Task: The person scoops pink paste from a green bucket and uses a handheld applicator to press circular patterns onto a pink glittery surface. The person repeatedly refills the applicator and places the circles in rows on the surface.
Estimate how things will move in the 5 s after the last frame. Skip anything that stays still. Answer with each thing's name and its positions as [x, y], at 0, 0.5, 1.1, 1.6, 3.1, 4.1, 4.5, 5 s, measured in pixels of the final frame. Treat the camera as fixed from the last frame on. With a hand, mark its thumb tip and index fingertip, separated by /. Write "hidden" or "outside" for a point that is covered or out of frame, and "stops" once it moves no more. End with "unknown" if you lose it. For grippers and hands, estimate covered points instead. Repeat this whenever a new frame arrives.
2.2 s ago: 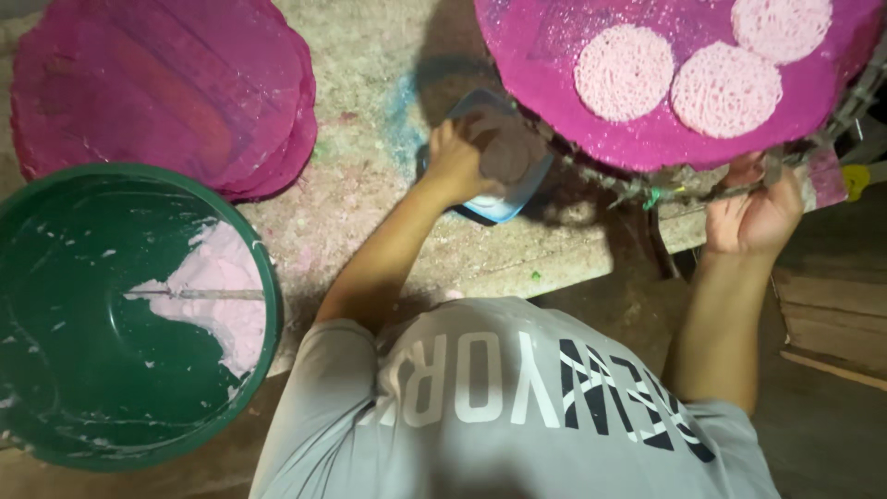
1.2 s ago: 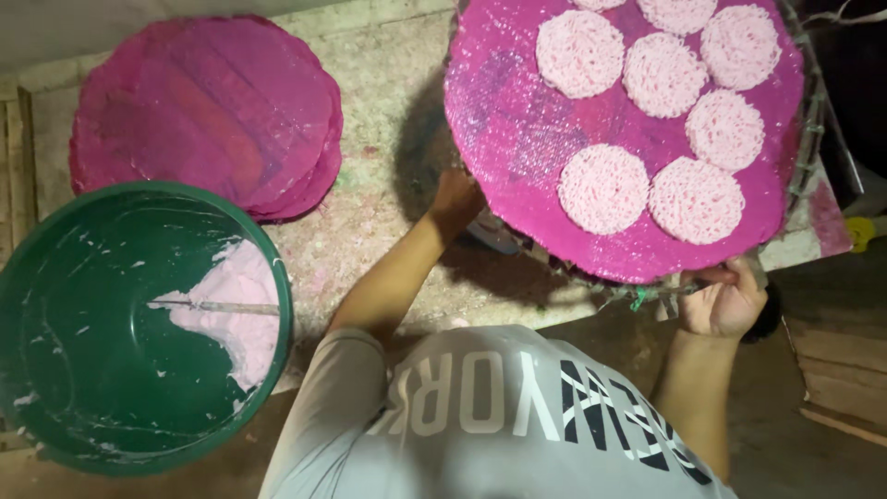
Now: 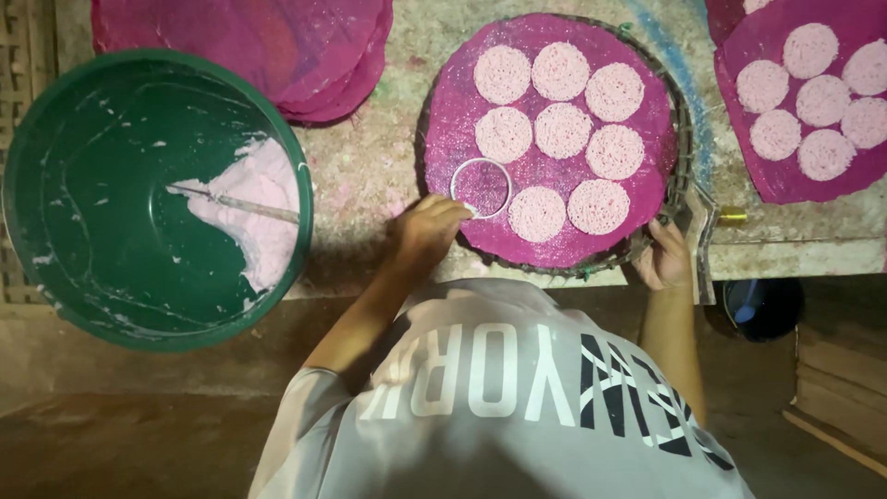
round woven bamboo tray: [557, 146] [506, 170] stops
magenta mesh sheet with paste circles: [550, 140] [494, 162] stops
white ring mold: [480, 189] [435, 214] stops
wooden press with brass barrel: [704, 229] [681, 218] [343, 356] outside [80, 349] [96, 328] [54, 342] [48, 359]
wooden plunger with white piston: hidden [663, 219] [343, 355] outside outside [55, 269] [0, 276] outside
wooden spatula: [238, 204] [238, 204] [238, 204] [238, 204] [221, 158] [184, 239] [136, 315] [116, 314]
left hand: [454, 219]/[464, 213] [401, 202]/[374, 176] [337, 385]/[349, 336] outside/[129, 462] [92, 332]/[32, 321] [114, 330]/[44, 294] [69, 344]/[32, 306] [60, 358]/outside
right hand: [653, 224]/[644, 202] [650, 253]/[708, 224] [417, 402]/[412, 339] outside [166, 265]/[174, 250] [113, 319]/[118, 301] [27, 368]/[26, 353] [41, 392]/[28, 375]

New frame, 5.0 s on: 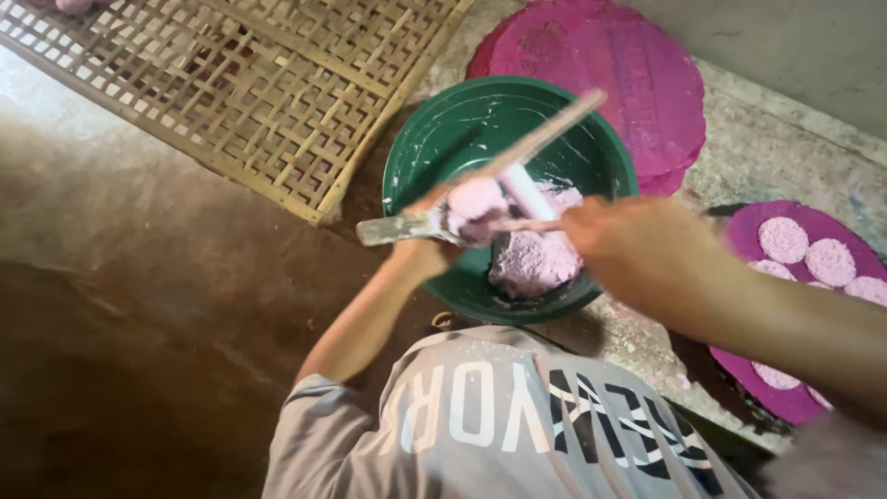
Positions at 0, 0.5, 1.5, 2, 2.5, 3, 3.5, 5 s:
wooden press with brass barrel: [455, 222] [447, 204] [457, 181] [471, 163] [479, 165] [421, 138] [674, 320] [885, 346]
wooden plunger with white piston: [507, 161] [485, 134] [493, 90] [495, 68] [510, 69] [455, 58] outside outside
wooden spatula: [527, 225] [532, 214] [505, 204] [524, 193] [552, 174] [545, 244] [516, 286] [516, 286]
left hand: [486, 227]/[479, 168] [476, 207]/[456, 139] [471, 165]/[453, 115] [485, 153]/[462, 89] [486, 159]/[467, 81] [460, 159]/[452, 135] [657, 349]/[679, 318] [749, 237]/[764, 245]
right hand: [593, 242]/[579, 226] [608, 231]/[596, 217] [526, 233]/[518, 198] [541, 224]/[543, 193] [570, 226]/[564, 201] [586, 265]/[575, 244] outside outside/[879, 418]

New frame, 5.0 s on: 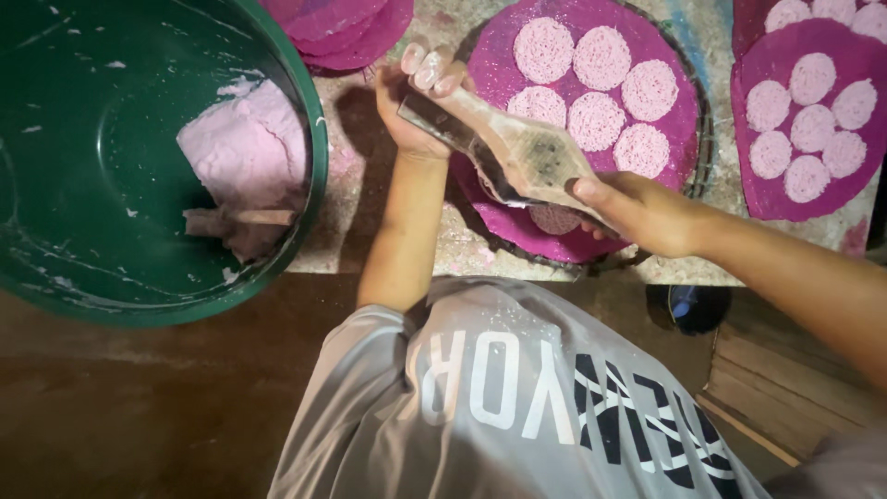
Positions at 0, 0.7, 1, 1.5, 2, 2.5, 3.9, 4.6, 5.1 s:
magenta mesh sheet with paste circles: [582, 130] [582, 130] [582, 130] [582, 130] [582, 130] [582, 130] [628, 134] [807, 196] [782, 184]
white ring mold: [345, 214] [345, 214] [345, 214] [345, 214] [345, 214] [505, 161] [400, 196] stops
wooden press with brass barrel: [510, 173] [514, 146] [526, 171] [524, 151] [422, 3] outside outside stops
wooden plunger with white piston: [541, 159] [541, 138] [548, 151] [547, 137] outside outside [352, 15] stops
left hand: [393, 65]/[411, 69] [397, 35]/[428, 43] [407, 62]/[444, 64] [406, 41]/[437, 44] [391, 131]/[396, 122] [513, 205]/[480, 124] [498, 146]/[511, 129] [739, 117]/[757, 109] [536, 115]/[543, 90]
right hand: [585, 183]/[585, 215] [576, 167]/[574, 180] [588, 174]/[596, 221] [578, 161]/[579, 177] [450, 58]/[475, 32] [371, 46]/outside [711, 109]/[715, 108] outside [788, 82]/[806, 69]

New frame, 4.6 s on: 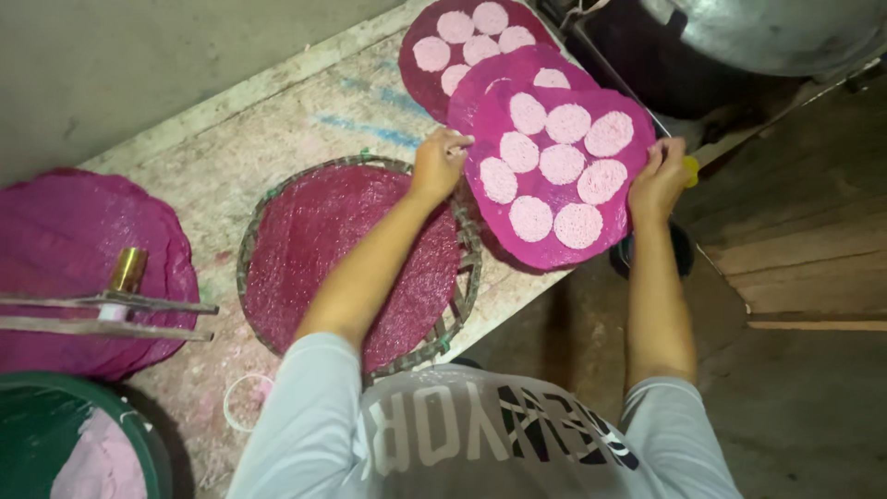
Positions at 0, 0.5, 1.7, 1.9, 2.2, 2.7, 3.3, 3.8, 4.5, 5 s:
white ring mold: [251, 403] [251, 403] [278, 318] [260, 319] [260, 319] [260, 319] [260, 319] [260, 319] [273, 311] [284, 305]
wooden press with brass barrel: [119, 297] [119, 297] [226, 274] [250, 357] [231, 327] [249, 320] [239, 321] [234, 294] [278, 253] [358, 270]
wooden plunger with white piston: [111, 327] [111, 327] [227, 265] [247, 328] [223, 308] [244, 304] [235, 307] [231, 285] [285, 246] [369, 266]
left hand: [465, 154]/[472, 141] [288, 279]/[277, 261] [264, 298]/[253, 285] [128, 298]/[178, 260] [109, 296]/[146, 295] [155, 288]/[182, 288] [133, 285]/[165, 285] [132, 259]/[163, 270] [285, 307]/[263, 266] [295, 326]/[286, 294]
right hand: [656, 148]/[657, 147] [445, 131]/[445, 117] [319, 281]/[324, 272] [343, 297]/[372, 322] [306, 270]/[360, 290] [297, 281]/[354, 283] [294, 278]/[348, 291] [300, 260]/[341, 265] [350, 244]/[369, 261] [422, 283]/[409, 283]

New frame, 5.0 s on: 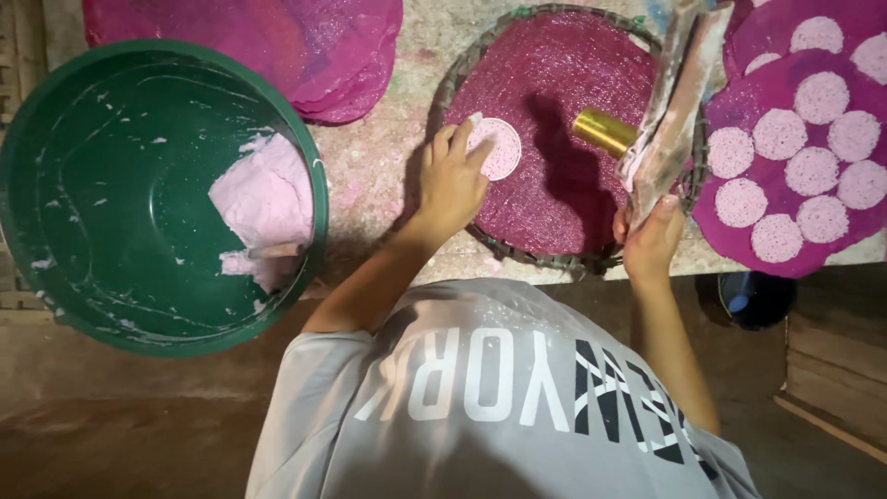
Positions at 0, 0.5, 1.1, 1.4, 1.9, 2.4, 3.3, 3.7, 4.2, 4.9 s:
white ring mold: [491, 148] [483, 154] [494, 131] [556, 60] [536, 70] stops
wooden press with brass barrel: [640, 146] [655, 164] [666, 170] [666, 150] [495, 449] [173, 339] [38, 347] [110, 334] [80, 345] outside
wooden plunger with white piston: [672, 146] [683, 167] [696, 175] [708, 143] [560, 441] [334, 306] outside [120, 243] [67, 251] outside
wooden spatula: [263, 255] [263, 255] [263, 255] [263, 255] [263, 255] [246, 253] [214, 250] [177, 296] [153, 299] [105, 259]
left hand: [481, 175]/[496, 138] [489, 183]/[466, 113] [517, 172]/[478, 77] [601, 171]/[638, 97] [508, 421]/[521, 393] [211, 369]/[237, 342] [38, 318]/outside [139, 329]/[90, 278] [133, 332]/[33, 280] [33, 336]/outside
right hand: [676, 195]/[627, 191] [686, 216]/[636, 202] [685, 225]/[643, 208] [684, 228]/[682, 212] [633, 445]/[615, 364] [360, 261]/[357, 244] [198, 268]/[213, 254] [169, 333]/[110, 325] [113, 356]/[83, 343] [65, 330]/[65, 318]

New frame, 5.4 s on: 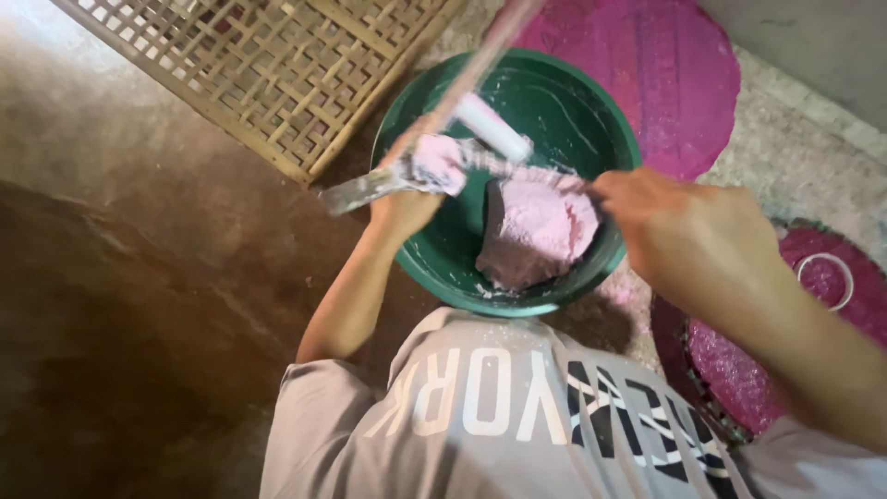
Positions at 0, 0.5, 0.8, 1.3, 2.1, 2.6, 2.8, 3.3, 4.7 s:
white ring mold: [823, 281] [823, 281] [823, 281] [823, 281] [823, 281] [823, 281] [823, 281] [823, 281] [794, 298]
wooden press with brass barrel: [427, 166] [442, 153] [442, 137] [429, 132] [379, 116] [668, 322] [754, 360] [859, 386] outside
wooden plunger with white piston: [460, 91] [464, 49] [473, 50] [511, 55] [407, 52] outside outside outside outside
wooden spatula: [527, 173] [520, 155] [496, 177] [585, 120] [534, 212] [535, 221] stops
left hand: [465, 172]/[456, 131] [465, 141]/[435, 73] [470, 127]/[428, 65] [452, 170]/[456, 145] [411, 163]/[416, 139] [680, 339]/[724, 317] [762, 378]/[795, 359] [857, 348]/[853, 314] [762, 319]/[773, 317]
right hand: [609, 215]/[593, 195] [546, 209]/[534, 180] [529, 208]/[521, 177] [614, 177]/[599, 145] [579, 234]/[569, 196] outside outside outside outside

